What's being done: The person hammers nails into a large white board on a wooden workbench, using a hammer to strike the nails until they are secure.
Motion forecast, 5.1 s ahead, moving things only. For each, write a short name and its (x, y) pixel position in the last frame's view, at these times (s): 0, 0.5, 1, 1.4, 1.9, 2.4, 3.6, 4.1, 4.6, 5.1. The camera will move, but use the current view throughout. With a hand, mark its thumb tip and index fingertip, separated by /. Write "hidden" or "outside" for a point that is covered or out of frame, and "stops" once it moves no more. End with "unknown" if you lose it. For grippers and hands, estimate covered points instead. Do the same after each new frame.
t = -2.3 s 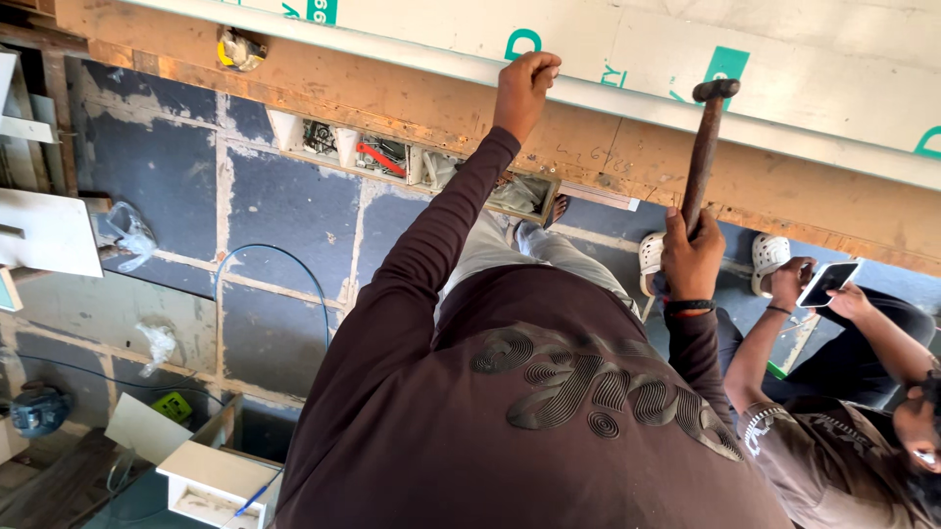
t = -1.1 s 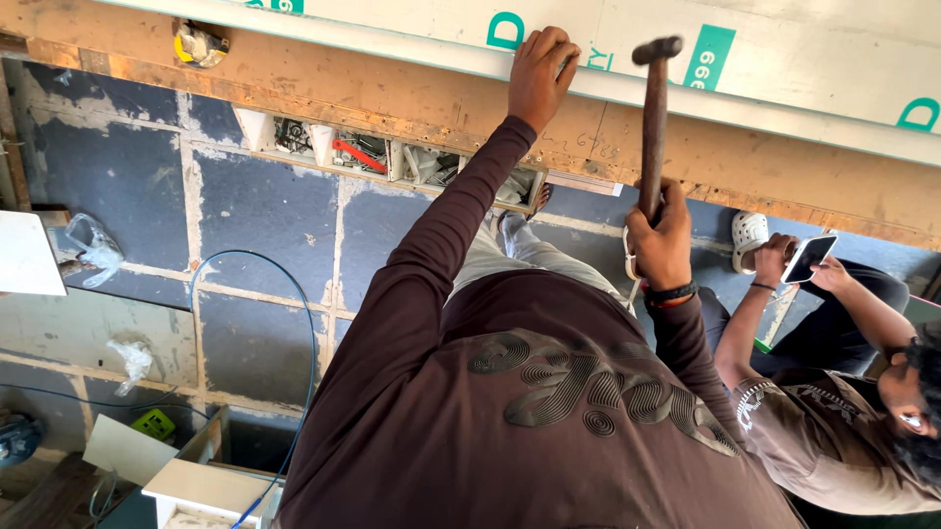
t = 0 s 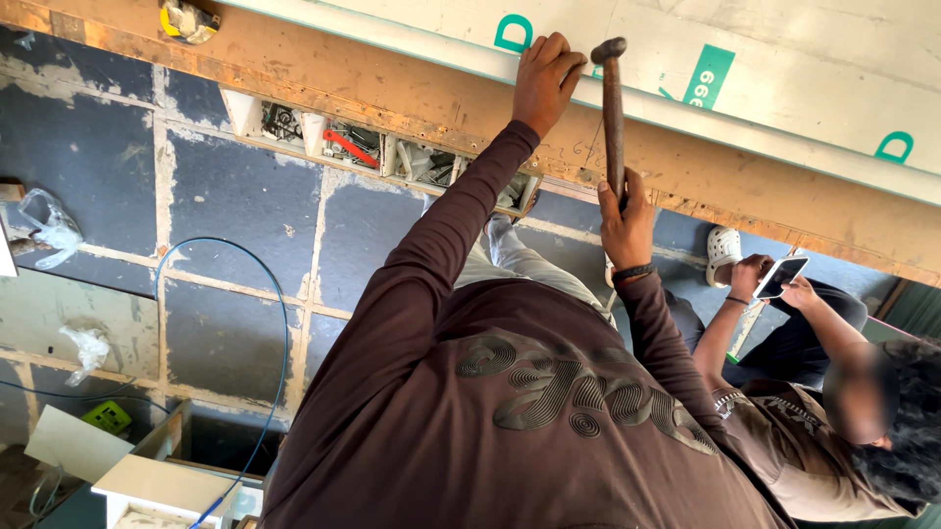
wooden-handled hammer: (613, 121) (621, 110) (607, 127) (631, 142) (694, 161) (671, 171) (677, 169) (627, 137) (630, 111) (612, 122)
left hand: (584, 66)/(579, 62) (581, 67)/(577, 63) (574, 74)/(570, 68) (557, 54)/(559, 50) (590, 73)/(585, 69) (577, 54)/(574, 57) (580, 67)/(575, 69) stops
right hand: (606, 183)/(618, 172) (605, 179)/(620, 164) (602, 192)/(619, 174) (618, 204)/(637, 187) (661, 223)/(664, 218) (645, 227)/(650, 220) (650, 225)/(656, 217) (615, 205)/(628, 190) (611, 181)/(625, 167) (605, 181)/(618, 169)

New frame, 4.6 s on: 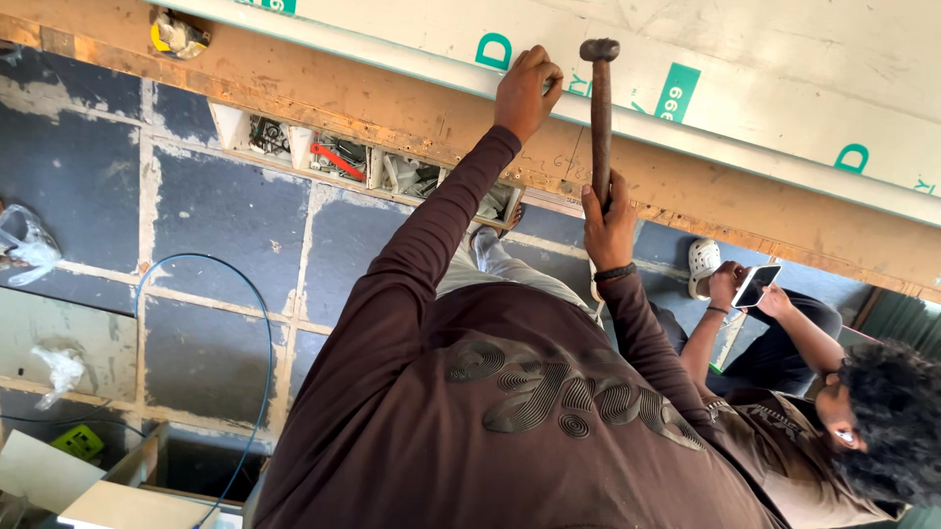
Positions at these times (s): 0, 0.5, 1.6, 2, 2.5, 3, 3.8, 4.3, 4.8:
wooden-handled hammer: (601, 121) (586, 132) (606, 130) (633, 138) (563, 143) (590, 130) (624, 179) (606, 227) (591, 186)
left hand: (557, 80)/(555, 82) (559, 82)/(555, 82) (533, 89)/(538, 26) (530, 89)/(537, 27) (526, 93)/(534, 30) (523, 93)/(531, 29) (529, 96)/(517, 38) (553, 121)/(546, 62) (612, 102)/(658, 38)
right hand: (586, 188)/(599, 174) (581, 189)/(593, 177) (577, 191)/(589, 180) (585, 193)/(590, 187) (575, 188)/(581, 194) (582, 189)/(589, 199) (592, 220)/(586, 236) (565, 228)/(565, 224) (574, 173)/(556, 165)

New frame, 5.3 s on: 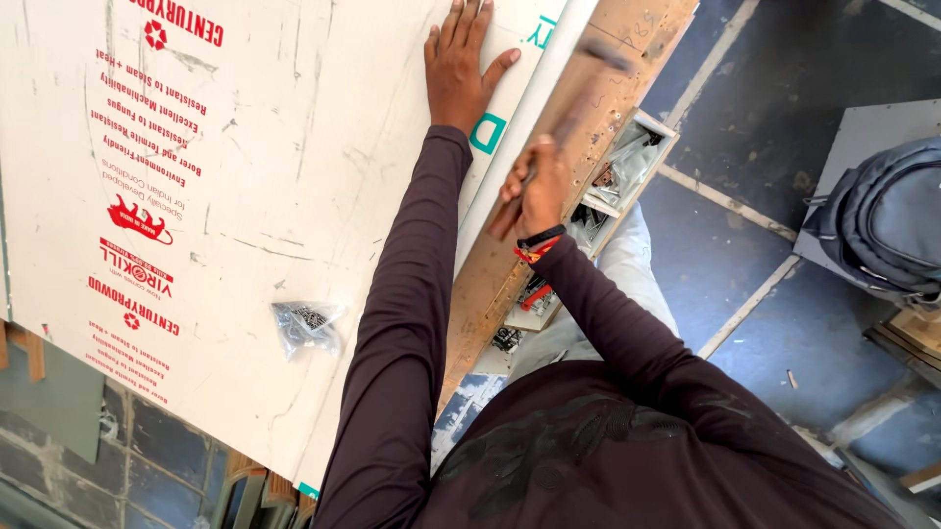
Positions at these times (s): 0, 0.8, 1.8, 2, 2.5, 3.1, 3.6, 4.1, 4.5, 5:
wooden-handled hammer: (560, 132) (522, 143) (563, 144) (547, 140) (517, 157) (554, 150) (509, 188) (547, 203) (588, 180) (645, 175)
left hand: (519, 52)/(486, 2) (507, 59)/(480, 11) (501, 57)/(477, 7) (499, 57)/(476, 7) (496, 54)/(471, 11) (495, 43)/(474, 13) (498, 19)/(484, 10) (490, 4)/outside (494, 61)/(487, 12) (516, 112)/(470, 96)
right hand: (539, 139)/(526, 155) (523, 152)/(511, 171) (527, 150)/(510, 174) (514, 152)/(507, 175) (489, 169)/(481, 196) (540, 165)/(531, 182) (492, 205)/(491, 220) (550, 230)/(539, 247) (588, 186)/(575, 202) (642, 182)/(637, 199)

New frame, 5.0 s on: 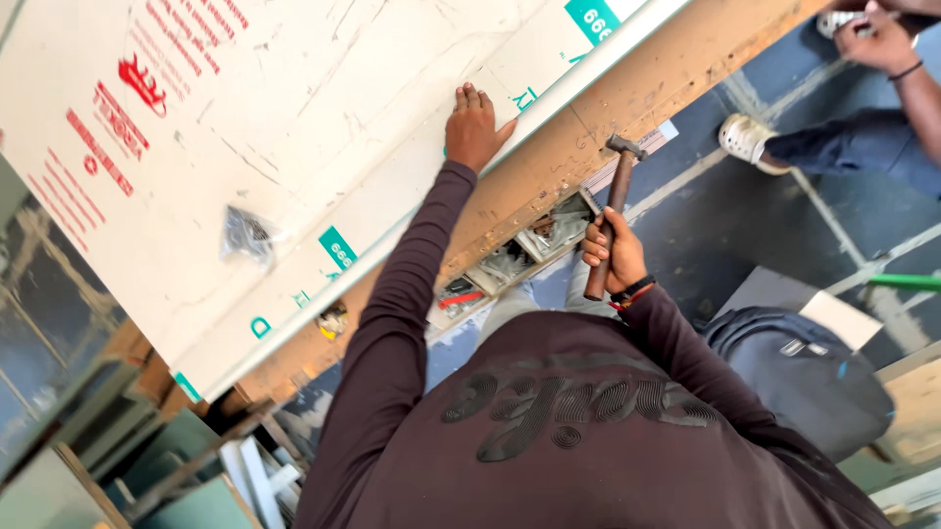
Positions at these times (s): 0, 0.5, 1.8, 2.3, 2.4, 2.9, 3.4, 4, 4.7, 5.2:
wooden-handled hammer: (613, 204) (630, 180) (676, 213) (687, 201) (693, 197) (723, 153) (706, 133) (621, 129) (587, 92) (573, 107)
left hand: (512, 119)/(475, 89) (514, 136)/(487, 98) (295, 222)/(288, 226) (360, 173)/(364, 173) (364, 178)/(368, 180) (381, 177)/(379, 179) (512, 102)/(509, 103) (517, 98)/(494, 78) (515, 95)/(478, 77) (517, 94)/(474, 75)
right hand: (609, 209)/(601, 223) (623, 187)/(617, 202) (682, 213)/(684, 238) (706, 184)/(701, 212) (714, 178)/(707, 208) (748, 144)/(720, 175) (727, 130)/(703, 160) (632, 188)/(626, 173) (617, 174)/(614, 129) (608, 169)/(611, 142)

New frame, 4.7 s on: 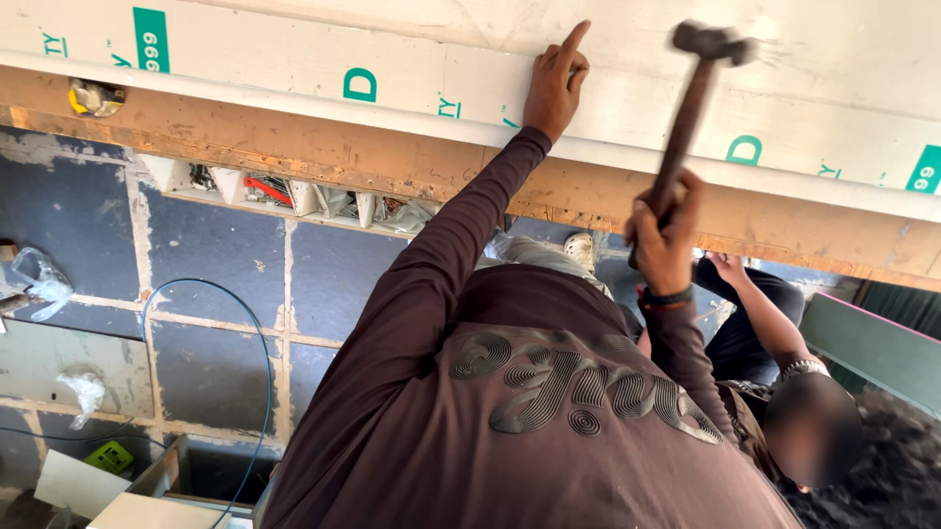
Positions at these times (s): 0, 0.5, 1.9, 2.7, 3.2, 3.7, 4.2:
wooden-handled hammer: (679, 132) (646, 130) (632, 117) (636, 124) (622, 128) (633, 124) (626, 139)
left hand: (582, 68)/(585, 25) (585, 70)/(586, 20) (589, 68)/(578, 14) (574, 134)/(582, 56) (555, 137)/(578, 62) (558, 140)/(571, 62) (558, 155)/(569, 79)
right hand: (641, 207)/(669, 175) (627, 196)/(642, 179) (616, 185)/(633, 166) (624, 185)/(637, 167) (615, 188)/(632, 170) (619, 192)/(636, 172) (610, 201)/(625, 185)

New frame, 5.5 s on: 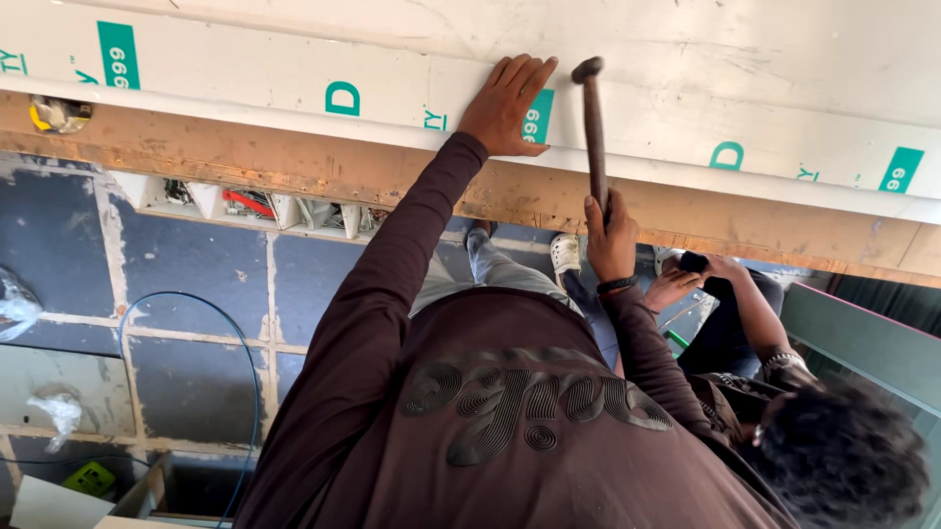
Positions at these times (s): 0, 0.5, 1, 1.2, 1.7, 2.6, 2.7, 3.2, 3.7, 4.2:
wooden-handled hammer: (595, 138) (595, 134) (632, 121) (641, 115) (612, 110) (625, 160) (639, 162) (599, 107) (609, 172) (604, 167)
left hand: (543, 144)/(553, 59) (546, 144)/(555, 57) (547, 144)/(555, 57) (547, 144)/(556, 56) (550, 138)/(558, 49) (554, 138)/(561, 43) stops
right hand: (591, 197)/(601, 192) (589, 198)/(596, 193) (612, 194)/(606, 188) (625, 180)/(617, 177) (625, 157)/(626, 169) (637, 203)/(641, 220) (640, 215)/(641, 225) (601, 163)/(612, 178) (608, 220)/(614, 234) (599, 218)/(602, 228)

